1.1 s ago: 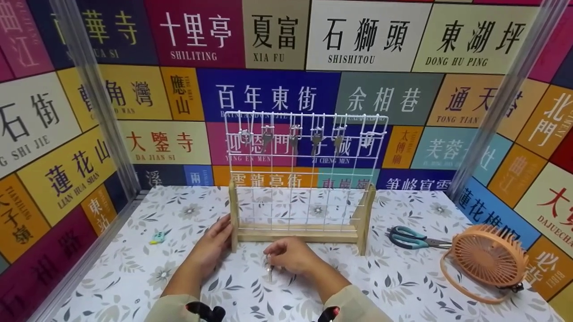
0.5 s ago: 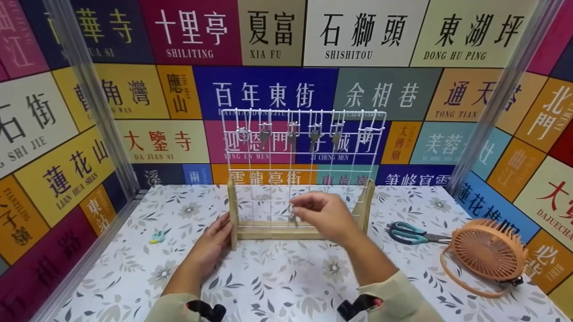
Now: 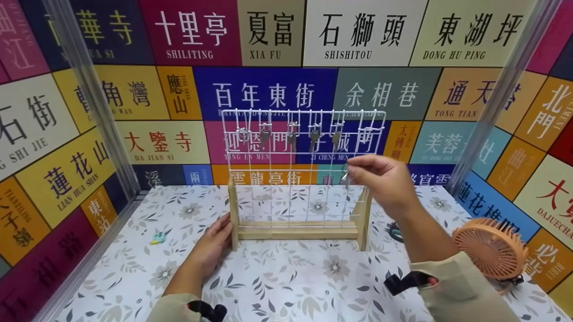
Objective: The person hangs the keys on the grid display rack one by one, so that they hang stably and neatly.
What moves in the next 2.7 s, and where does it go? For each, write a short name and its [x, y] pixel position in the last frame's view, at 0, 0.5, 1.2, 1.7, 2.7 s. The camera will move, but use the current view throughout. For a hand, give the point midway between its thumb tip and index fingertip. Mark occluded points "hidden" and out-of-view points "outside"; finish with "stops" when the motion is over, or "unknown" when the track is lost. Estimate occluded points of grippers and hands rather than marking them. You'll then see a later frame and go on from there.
small silver key on a ring: [346, 178] [382, 143] [372, 142] [364, 141] [364, 141]
right hand: [353, 163] [390, 129] [387, 131] [383, 161] [385, 199]

